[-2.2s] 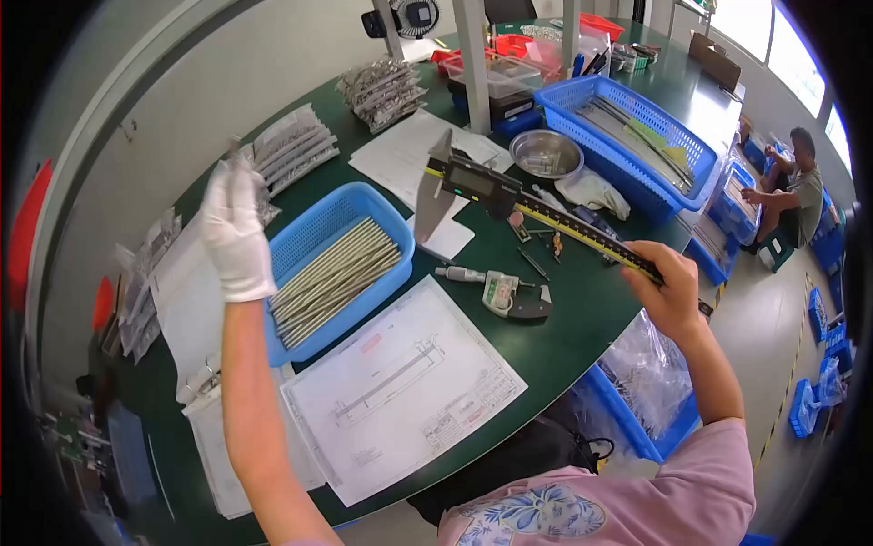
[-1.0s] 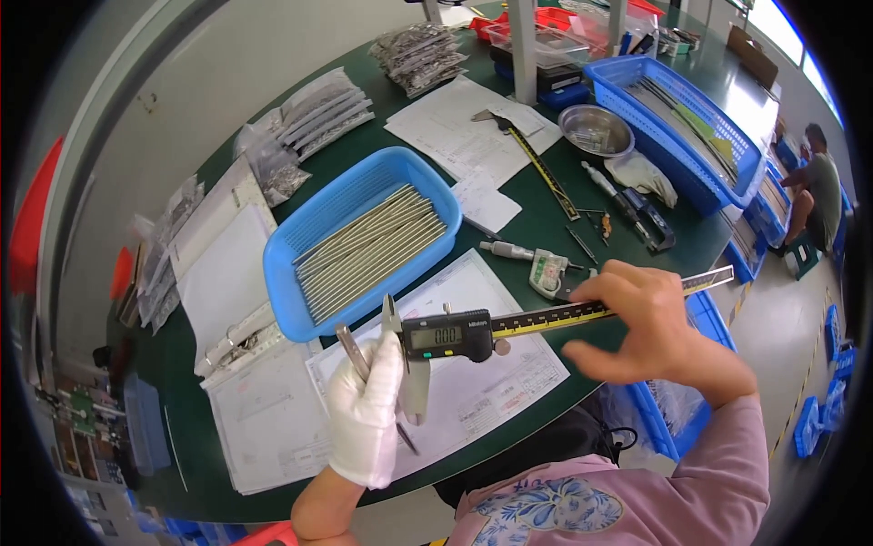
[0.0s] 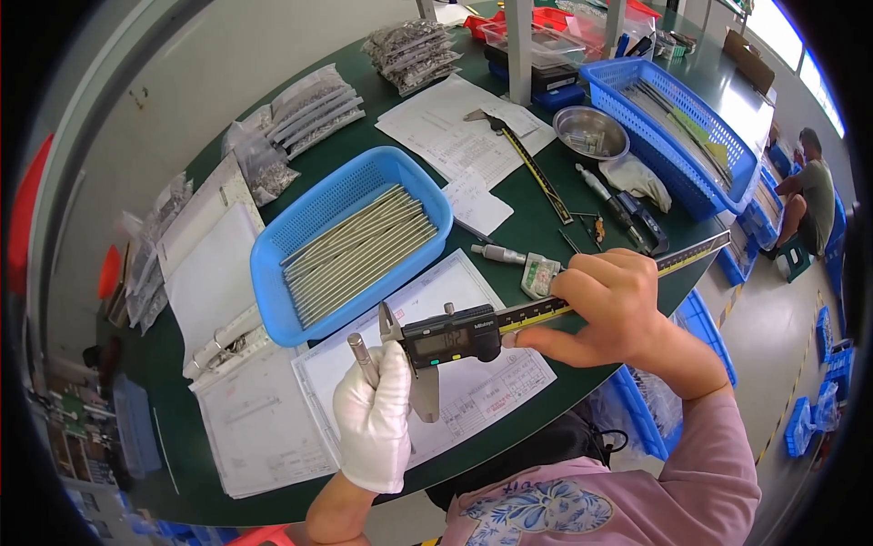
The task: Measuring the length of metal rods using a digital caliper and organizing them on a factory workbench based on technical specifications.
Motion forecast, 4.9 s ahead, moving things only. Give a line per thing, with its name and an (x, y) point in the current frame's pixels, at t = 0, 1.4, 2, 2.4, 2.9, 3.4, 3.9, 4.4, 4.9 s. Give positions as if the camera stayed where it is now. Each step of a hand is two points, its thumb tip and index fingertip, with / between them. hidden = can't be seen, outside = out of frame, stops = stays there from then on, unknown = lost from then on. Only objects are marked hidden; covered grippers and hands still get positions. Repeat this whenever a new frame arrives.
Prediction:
large digital caliper: (546, 311) (471, 423) (484, 384) (463, 348) (399, 264) (391, 317) (404, 312) (399, 323) (379, 348)
steel rod: (382, 389) (262, 483) (292, 432) (281, 408) (301, 393) (355, 373) (351, 376) (351, 384) (352, 402)
left hand: (390, 349)/(415, 373) (254, 457)/(199, 438) (291, 416)/(237, 403) (264, 390)/(221, 370) (233, 378)/(237, 362) (281, 364)/(272, 344) (281, 367)/(275, 346) (276, 375)/(270, 352) (260, 390)/(252, 364)
right hand: (517, 342)/(577, 303) (630, 371)/(649, 328) (651, 343)/(685, 314) (643, 346)/(670, 321) (594, 336)/(586, 278) (564, 358)/(532, 290) (563, 356)/(533, 308) (558, 365)/(534, 320) (535, 375)/(528, 340)

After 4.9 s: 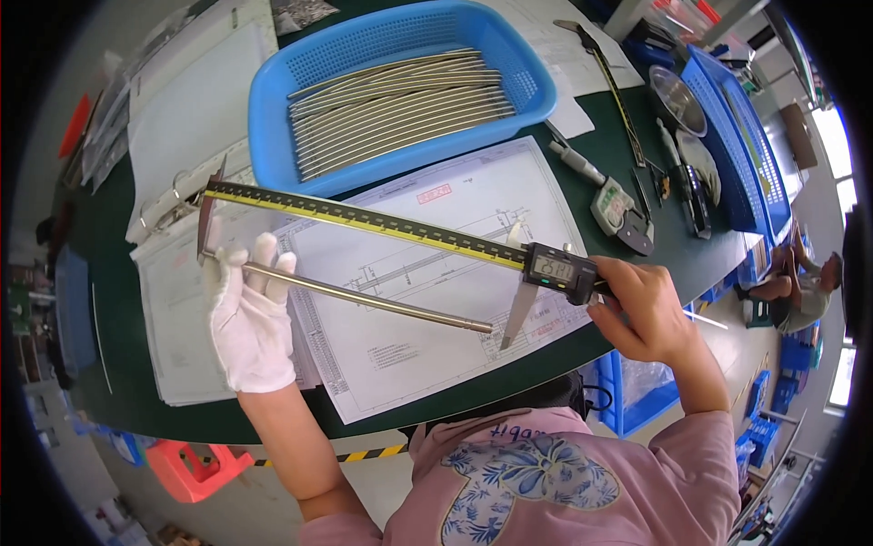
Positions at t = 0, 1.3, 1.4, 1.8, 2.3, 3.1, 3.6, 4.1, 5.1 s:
large digital caliper: (402, 229) (410, 217) (394, 226) (399, 234) (399, 239) (414, 246) (410, 226) (422, 223) (416, 229)
steel rod: (344, 293) (358, 284) (347, 295) (349, 302) (342, 304) (327, 308) (313, 293) (311, 294) (325, 298)
left hand: (222, 262)/(217, 225) (239, 253)/(234, 219) (228, 259)/(223, 224) (222, 262)/(220, 224) (223, 264)/(219, 228) (206, 271)/(217, 260) (206, 276)/(215, 265) (209, 275)/(219, 253) (214, 277)/(217, 244)
right hand: (588, 312)/(594, 271) (591, 306)/(600, 276) (581, 307)/(593, 277) (575, 313)/(594, 284) (569, 317)/(591, 288) (559, 316)/(591, 289) (536, 276)/(569, 250) (536, 281)/(574, 257) (549, 285)/(578, 252)

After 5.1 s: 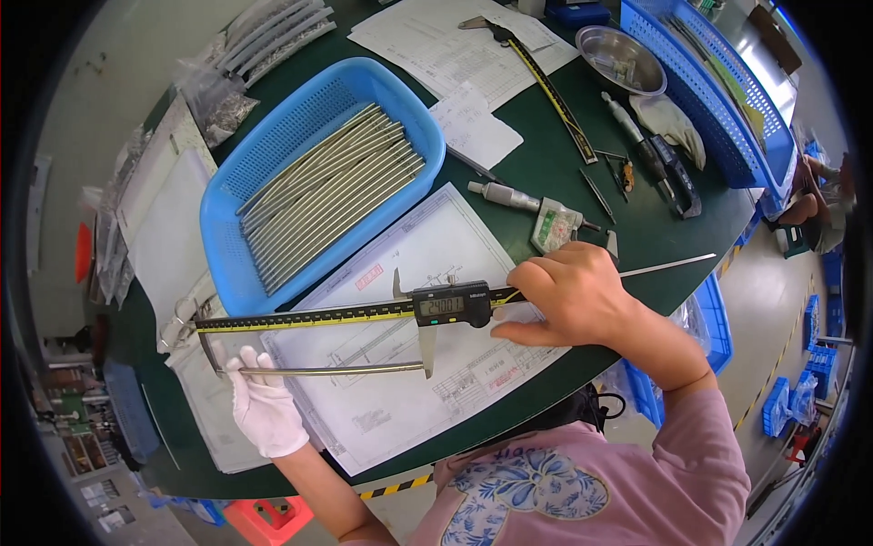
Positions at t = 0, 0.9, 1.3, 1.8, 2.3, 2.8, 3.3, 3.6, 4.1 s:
large digital caliper: (357, 314) (351, 316) (355, 109) (440, 7) (397, 39) (398, 0) (310, 215) (333, 240) (339, 248)
steel rod: (321, 371) (320, 375) (138, 438) (337, 197) hidden hidden hidden hidden hidden
steel rod: hidden hidden hidden hidden (304, 160) (198, 129) (283, 324) (304, 332) (307, 347)
left hand: (228, 376)/(222, 351) (226, 381)/(212, 348) (101, 486)/(76, 465) (390, 182)/(389, 181) (340, 132)/(333, 133) (204, 127)/(207, 120) (212, 329)/(196, 312) (235, 339)/(215, 317) (239, 349)/(217, 323)
right hand: (504, 328)/(526, 290) (501, 323)/(533, 287) (550, 235)/(604, 205) (604, 195)/(650, 179) (585, 193)/(623, 178) (607, 176)/(630, 166) (543, 264)/(574, 229) (525, 277)/(551, 249) (529, 283)/(549, 255)

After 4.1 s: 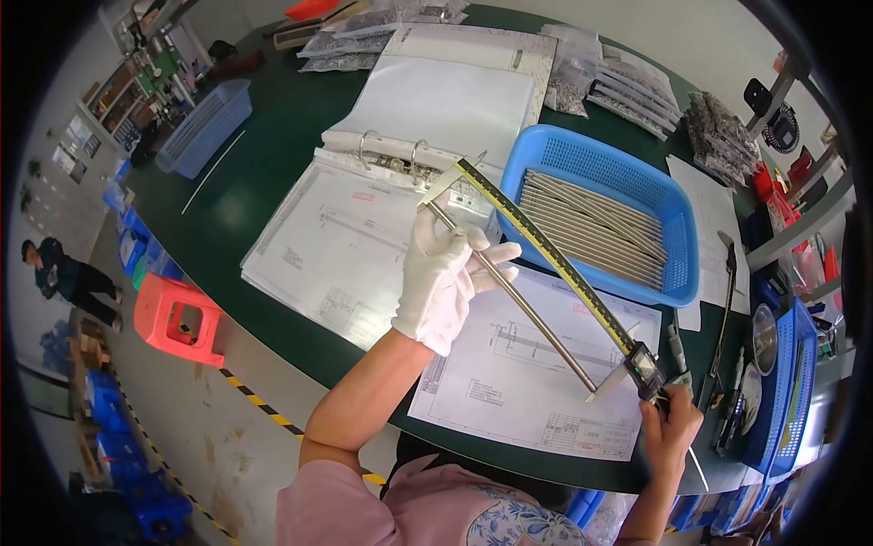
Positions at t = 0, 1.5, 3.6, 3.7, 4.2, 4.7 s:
large digital caliper: (559, 262) (544, 296) (619, 312) (621, 308) (596, 289) (591, 296)
steel rod: (513, 295) (473, 303) (536, 282) (542, 283) (538, 285) (521, 296)
left hand: (469, 232)/(452, 192) (421, 235)/(429, 194) (497, 223)/(514, 230) (506, 227)/(527, 232) (487, 228)/(512, 231) (477, 244)/(489, 237)
right hand: (640, 400)/(662, 396) (614, 408)/(639, 405) (723, 427)/(731, 429) (723, 427)/(731, 428) (722, 389)/(736, 363) (596, 318)/(609, 279)

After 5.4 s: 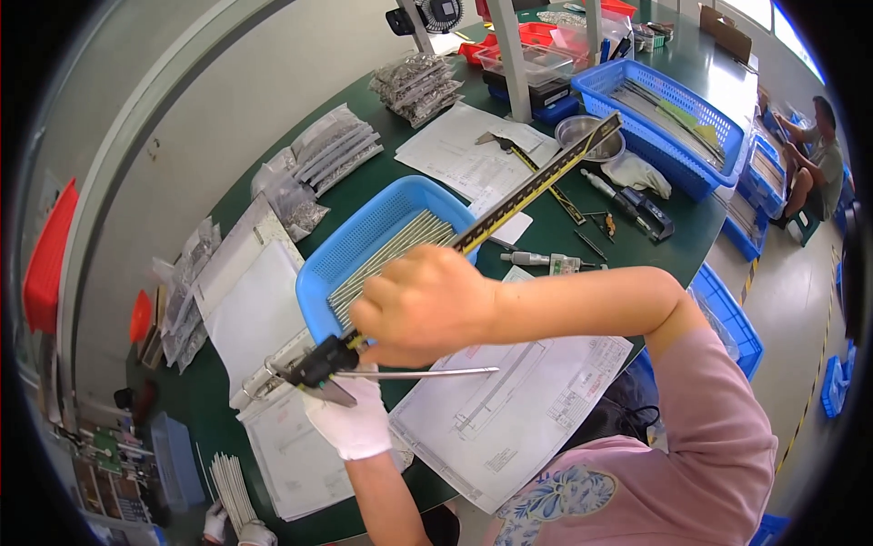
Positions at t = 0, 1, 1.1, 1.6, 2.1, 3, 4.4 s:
large digital caliper: (471, 239) (500, 148) (502, 147) (488, 132) (462, 167) (471, 198) (471, 198)
steel rod: (402, 374) (414, 260) hidden hidden hidden hidden hidden
technical drawing sheet: (507, 389) (507, 389) (507, 389) (487, 373) (475, 370) (476, 361) (476, 361)
small brass gauge tool: (608, 224) (608, 224) (608, 224) (608, 224) (608, 224) (608, 224) (523, 281)
thin metal pin: hidden hidden hidden hidden hidden (597, 212) (504, 314)
left hand: (305, 364)/(325, 342) (428, 235)/(419, 242) (456, 264)/(442, 269) (519, 430)/(507, 377) (482, 414)/(476, 372) (408, 411)/(390, 377) (489, 335)/(494, 322)
right hand: (376, 351)/(393, 318) (483, 145)/(489, 138) (481, 144)/(486, 139) (466, 137)/(480, 127) (447, 154)/(452, 143) (598, 132)/(600, 129) (531, 296)/(509, 289)

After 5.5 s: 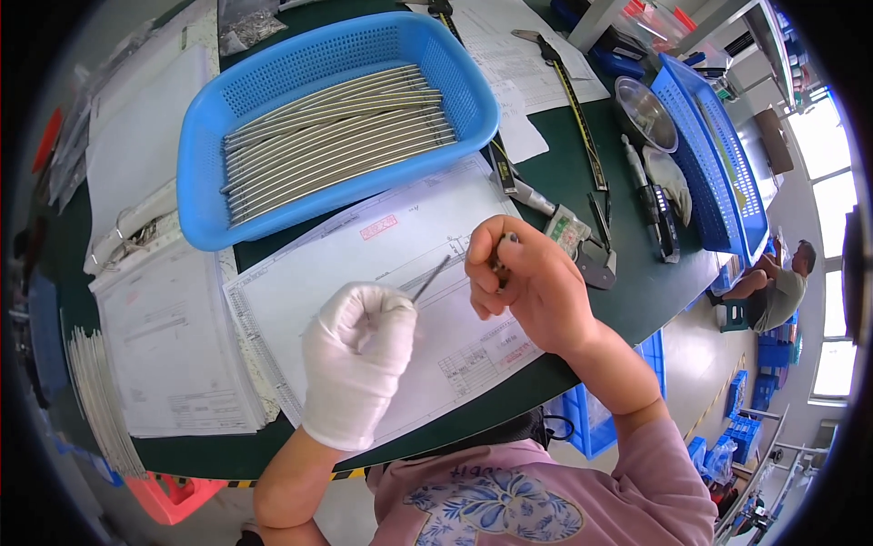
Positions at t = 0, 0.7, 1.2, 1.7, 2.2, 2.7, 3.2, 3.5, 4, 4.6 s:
small brass gauge tool: (503, 259) (467, 293) (506, 370) (408, 422) hidden hidden hidden (415, 312) (206, 353) (206, 353)
long thin steel rod: (70, 359) (70, 359) (70, 359) (70, 359) (70, 359) (70, 359) (70, 359) (74, 342) (49, 409) hidden
left hand: (408, 308)/(406, 316) (415, 305)/(420, 312) (460, 365)/(449, 366) (364, 429)/(354, 432) (215, 513)/(214, 509) (159, 519)/(148, 514) (89, 403)/(85, 398) (98, 383)/(97, 386) (74, 410)/(73, 411) (56, 421)/(52, 420)
right hand: (499, 248)/(467, 257) (471, 299)/(431, 289) (488, 327)/(502, 332) (417, 363)/(455, 360) (241, 420)/(268, 425) (251, 511)/(267, 511) (291, 390)/(296, 384) (447, 290)/(456, 284) (289, 369)/(294, 365) (206, 430)/(204, 427)

